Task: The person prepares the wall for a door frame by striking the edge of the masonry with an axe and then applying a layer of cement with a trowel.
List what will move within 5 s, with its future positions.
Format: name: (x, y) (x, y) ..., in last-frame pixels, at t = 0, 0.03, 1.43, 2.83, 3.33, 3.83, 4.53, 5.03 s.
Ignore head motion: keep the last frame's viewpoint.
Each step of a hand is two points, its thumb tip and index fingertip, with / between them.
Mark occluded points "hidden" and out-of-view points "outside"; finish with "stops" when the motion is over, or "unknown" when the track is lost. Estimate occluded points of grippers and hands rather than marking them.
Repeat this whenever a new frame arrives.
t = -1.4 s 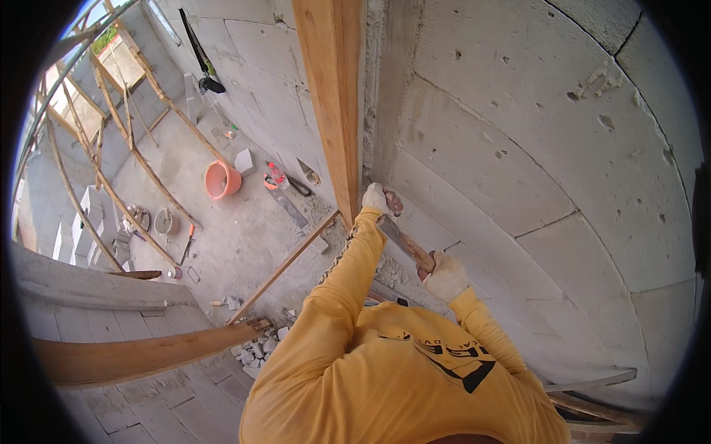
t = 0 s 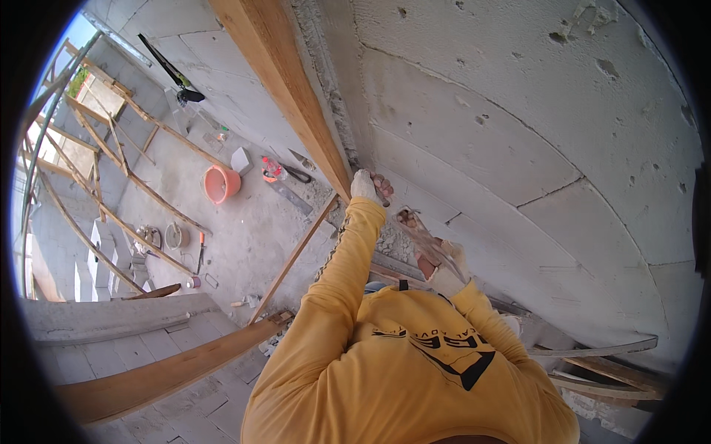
wooden-handled axe: (430, 244) (447, 267) (451, 273) (445, 280) (439, 278) (407, 277) (379, 310) (374, 249)
small metal chisel: (381, 190) (381, 192) (381, 198) (393, 226) (375, 242) (355, 229) (362, 215) (360, 214)
left hand: (360, 170)/(369, 173) (362, 171)/(370, 173) (366, 184)/(370, 189) (378, 199)/(381, 208) (369, 211)/(377, 217) (354, 198)/(356, 205) (361, 190)/(362, 197) (359, 190)/(360, 194)
right hand: (422, 257)/(429, 252) (423, 260)/(430, 254) (453, 296)/(464, 295) (451, 306)/(462, 305) (444, 302)/(457, 302) (416, 301)/(427, 300) (379, 271)/(384, 268) (385, 272)/(393, 270)

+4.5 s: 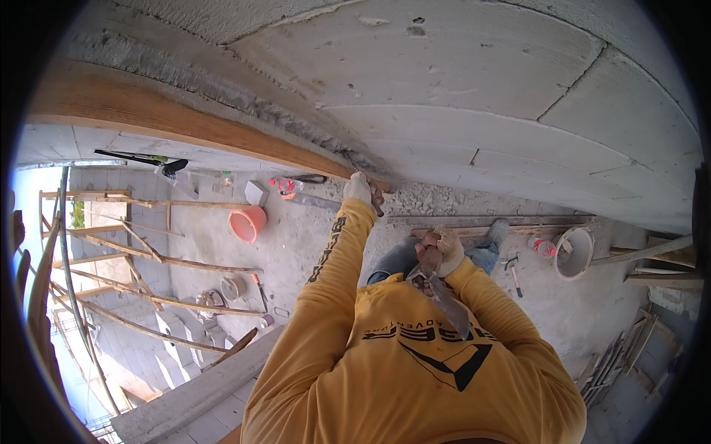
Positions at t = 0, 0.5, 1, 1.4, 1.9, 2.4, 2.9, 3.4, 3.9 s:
wooden-handled axe: (435, 287) (404, 227) (433, 273) (444, 239) (465, 235) (434, 293) (403, 216) (422, 248) (472, 226)
small metal chisel: (375, 198) (373, 197) (379, 190) (392, 159) (396, 198) (373, 187) (373, 179) (373, 178) (403, 217)
left hand: (362, 173)/(366, 179) (361, 173)/(364, 178) (358, 166)/(366, 171) (366, 146)/(375, 146) (375, 173)/(385, 176) (357, 163)/(360, 169) (360, 160)/(363, 166) (362, 162)/(366, 166) (397, 198)/(399, 207)
right hand: (419, 248)/(423, 242) (425, 246)/(433, 239) (425, 247)/(430, 236) (461, 258)/(467, 247) (472, 252)/(475, 236) (426, 249)/(433, 241) (418, 239)/(423, 233) (420, 240)/(422, 235) (474, 252)/(485, 249)

